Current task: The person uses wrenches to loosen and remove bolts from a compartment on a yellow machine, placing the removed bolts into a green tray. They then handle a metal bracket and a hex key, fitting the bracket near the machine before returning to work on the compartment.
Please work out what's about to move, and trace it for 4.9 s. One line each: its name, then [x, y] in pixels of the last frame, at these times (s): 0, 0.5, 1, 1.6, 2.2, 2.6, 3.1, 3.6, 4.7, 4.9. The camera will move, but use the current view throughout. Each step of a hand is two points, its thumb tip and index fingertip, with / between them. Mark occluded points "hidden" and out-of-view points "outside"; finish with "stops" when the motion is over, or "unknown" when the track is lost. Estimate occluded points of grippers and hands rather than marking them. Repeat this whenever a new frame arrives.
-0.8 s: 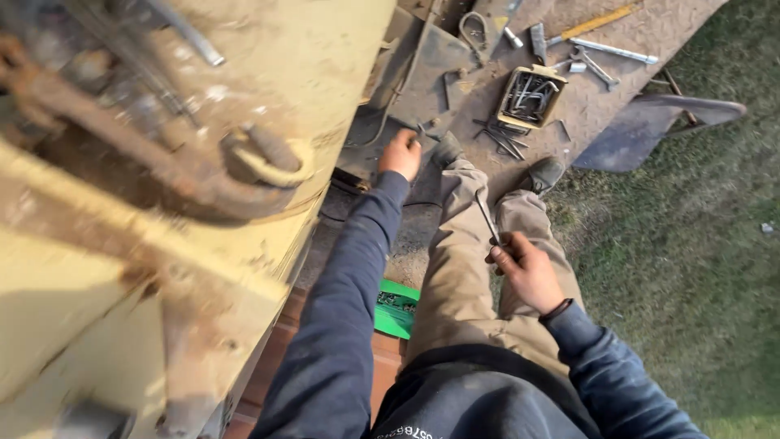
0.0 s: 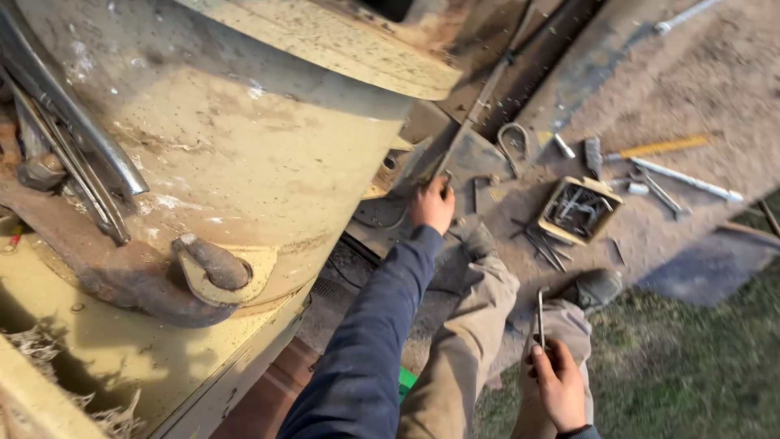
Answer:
long steel hex key: [540, 320] [526, 270] [524, 282] [554, 312] [567, 332] [503, 321] [449, 304] [581, 326] hidden hidden
dark hex key: [445, 184] [444, 197] [443, 190] [473, 283] [450, 355] [428, 297] [444, 252] [459, 193] [453, 190] [453, 190]
left hand: [450, 190]/[443, 180] [445, 202]/[441, 192] [444, 200]/[444, 181] [490, 279]/[489, 287] [464, 360]/[465, 346] [441, 306]/[441, 284] [459, 254]/[464, 255] [461, 204]/[451, 202] [544, 235]/[546, 217] [534, 226]/[509, 154]
right hand: [534, 349]/[534, 341] [529, 299]/[524, 290] [532, 311]/[530, 301] [559, 343]/[555, 349] [575, 364]/[587, 356] [513, 352]/[523, 350] [447, 326]/[463, 314] [582, 334]/[582, 323] [530, 273]/[530, 258] [537, 251]/[537, 248]

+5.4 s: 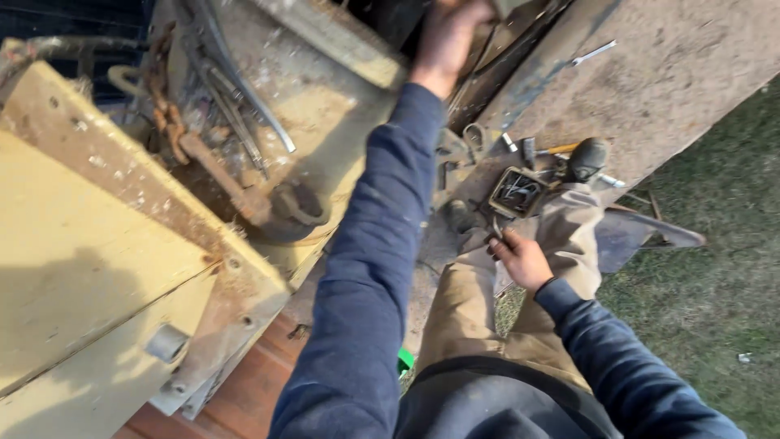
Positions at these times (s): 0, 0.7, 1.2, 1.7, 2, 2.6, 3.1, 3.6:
long steel hex key: [496, 228] [635, 197] [570, 143] [485, 73] [421, 21] hidden hidden [376, 7]
left hand: [487, 6]/outside [448, 55]/[440, 55] [448, 55]/[450, 60] [432, 10]/[424, 8] outside [401, 44]/[405, 25] [417, 23]/[400, 11] [390, 6]/[398, 9]
right hand: [493, 242]/[496, 247] [637, 210]/[638, 215] [555, 139]/[552, 136] [416, 44]/[410, 45] [436, 34]/[433, 18] [430, 14]/[443, 1] [492, 155]/[497, 142] [643, 211]/[635, 199]

